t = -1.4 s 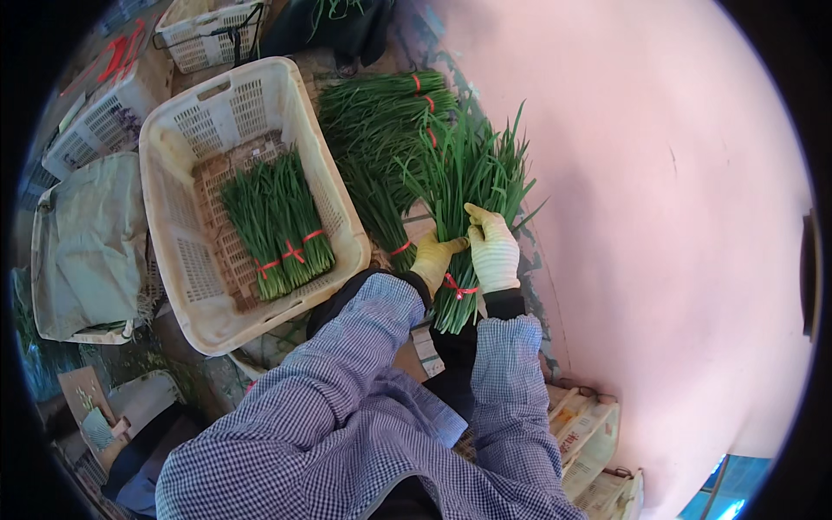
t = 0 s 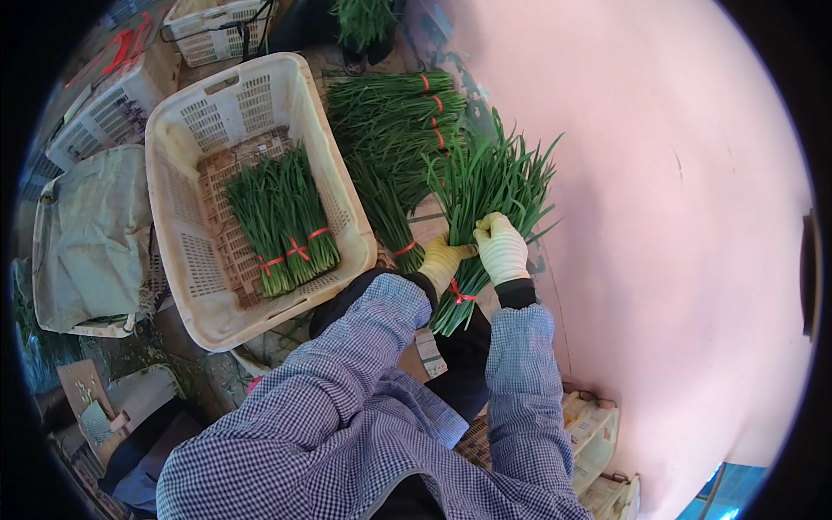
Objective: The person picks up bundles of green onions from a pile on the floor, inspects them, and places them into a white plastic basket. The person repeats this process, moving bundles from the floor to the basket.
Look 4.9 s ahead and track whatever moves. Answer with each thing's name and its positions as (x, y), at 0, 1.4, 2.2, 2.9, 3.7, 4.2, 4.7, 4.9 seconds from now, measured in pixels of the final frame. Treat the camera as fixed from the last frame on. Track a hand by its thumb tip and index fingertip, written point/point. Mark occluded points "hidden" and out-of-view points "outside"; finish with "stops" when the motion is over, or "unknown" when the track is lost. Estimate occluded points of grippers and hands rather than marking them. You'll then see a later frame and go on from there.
right hand: (479, 227)/(485, 224) (474, 202)/(488, 166) (500, 264)/(509, 250) (482, 262)/(498, 244) (471, 232)/(474, 211) (467, 233)/(473, 215) (468, 231)/(476, 228) (476, 240)/(480, 243)

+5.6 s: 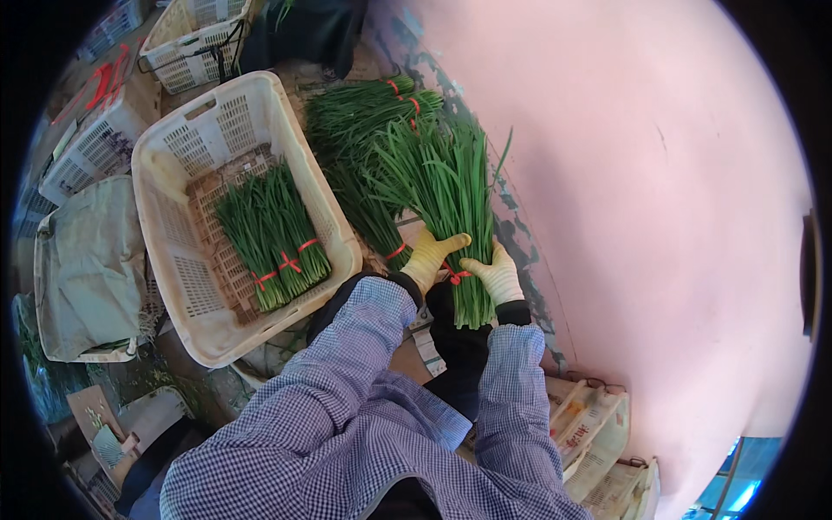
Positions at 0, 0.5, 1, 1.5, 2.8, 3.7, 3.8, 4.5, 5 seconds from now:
green onion bundle with red tie: (458, 212) (447, 213) (443, 215) (461, 215) (458, 214) (465, 222) stops
left hand: (468, 236)/(458, 217) (458, 231)/(443, 219) (452, 227)/(440, 220) (465, 234)/(454, 218) (464, 243)/(456, 223) (458, 232)/(457, 218) (464, 230)/(458, 215) (451, 230)/(446, 221) (449, 231)/(450, 225)
right hand: (462, 261)/(480, 236) (466, 251)/(481, 234) (463, 247)/(476, 233) (456, 267)/(477, 240) (470, 230)/(472, 206) (465, 249)/(474, 234) (464, 250)/(477, 235) (463, 257)/(477, 235) (467, 241)/(483, 226)

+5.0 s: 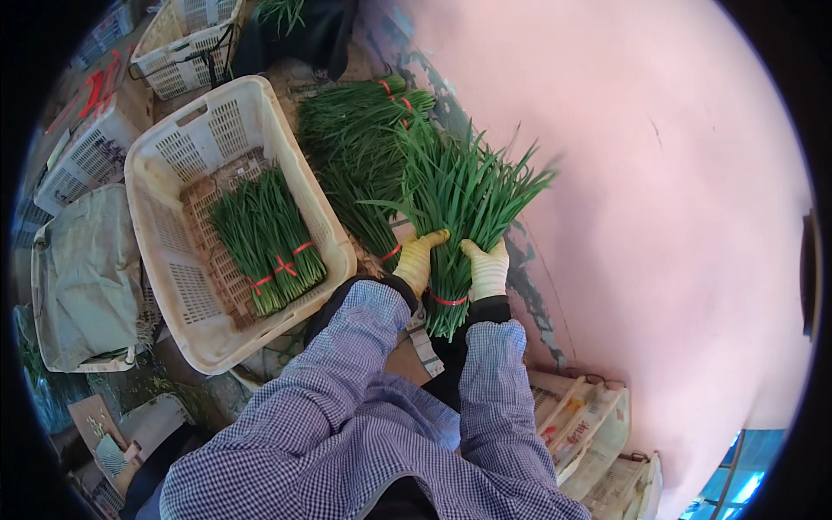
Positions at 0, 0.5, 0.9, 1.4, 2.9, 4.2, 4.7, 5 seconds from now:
left hand: (443, 231)/(444, 225) (443, 233)/(444, 223) (453, 239)/(450, 222) (452, 247)/(449, 227) (443, 228)/(450, 222) stops
right hand: (461, 241)/(477, 225) (457, 246)/(474, 226) (521, 212)/(532, 184) (512, 193)/(515, 177) (470, 273)/(477, 252) (447, 266)/(468, 242) (463, 255)/(470, 243) (463, 255)/(471, 242)

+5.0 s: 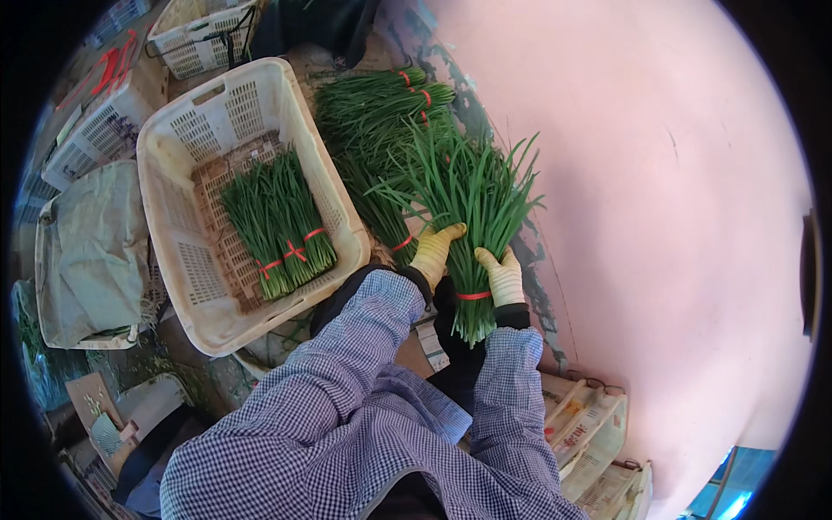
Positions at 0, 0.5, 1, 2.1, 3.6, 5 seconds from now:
green onion bundle with red tie: (472, 226) (476, 222) (472, 222) (468, 218) (455, 180) (223, 257)
left hand: (461, 226)/(456, 219) (476, 232)/(474, 219) (468, 232)/(463, 220) (472, 239)/(467, 223) (458, 201)/(448, 181) (220, 259)/(198, 251)
right hand: (478, 251)/(486, 239) (479, 249)/(492, 237) (477, 251)/(485, 240) (500, 233)/(506, 206) (567, 235)/(585, 213) (421, 271)/(432, 251)

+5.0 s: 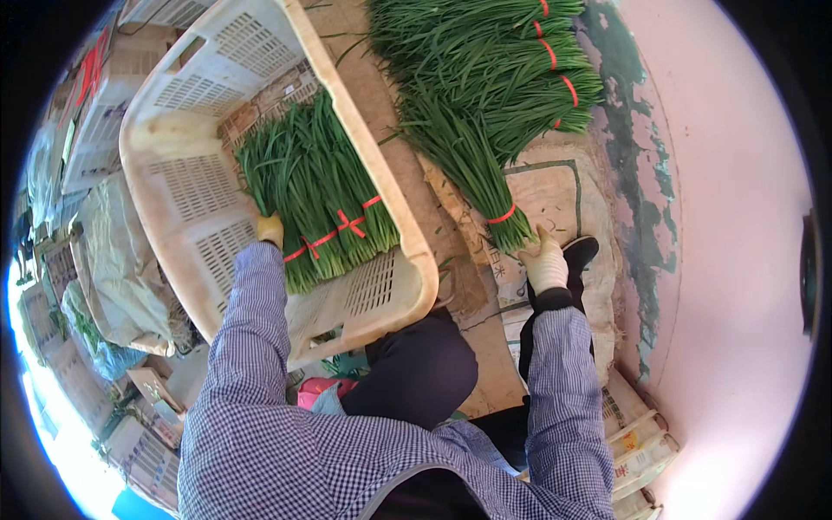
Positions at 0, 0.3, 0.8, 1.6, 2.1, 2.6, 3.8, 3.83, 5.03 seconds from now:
green onion bundle with red tie: (471, 172) (474, 159) (516, 208) (634, 357) (612, 361) (605, 364) (637, 400) (634, 400) (621, 383)
left hand: (276, 210)/(251, 203) (291, 218)/(265, 214) (324, 214)/(332, 196) (616, 321)/(620, 276) (592, 297)/(596, 277) (590, 296)/(593, 276) (599, 320)/(597, 296) (601, 325)/(600, 298) (609, 329)/(599, 296)
right hand: (521, 253)/(541, 226) (497, 223)/(515, 195) (521, 259)/(519, 236) (585, 342)/(617, 286) (590, 320)/(617, 288) (583, 320)/(621, 282) (608, 357)/(633, 315) (603, 357)/(629, 315) (637, 310)/(641, 283)

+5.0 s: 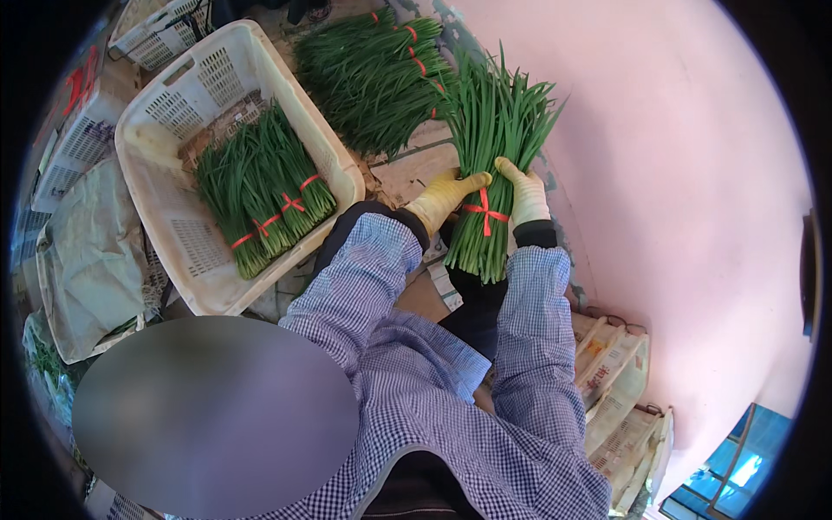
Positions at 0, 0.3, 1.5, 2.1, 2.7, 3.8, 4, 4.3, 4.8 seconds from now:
green onion bundle with red tie: (491, 162) (476, 163) (222, 89) (219, 194) (222, 218) (228, 221) (234, 218) (226, 224) (225, 226)
left hand: (487, 178)/(478, 177) (490, 178)/(488, 175) (249, 107)/(237, 99) (229, 219)/(201, 217) (237, 227)/(234, 241) (246, 233)/(244, 241) (251, 230)/(253, 235) (243, 238)/(236, 242) (250, 250)/(221, 246)
right hand: (499, 160)/(502, 157) (499, 151)/(499, 151) (386, 168)/(393, 134) (337, 179)/(344, 130) (348, 174)/(356, 145) stops

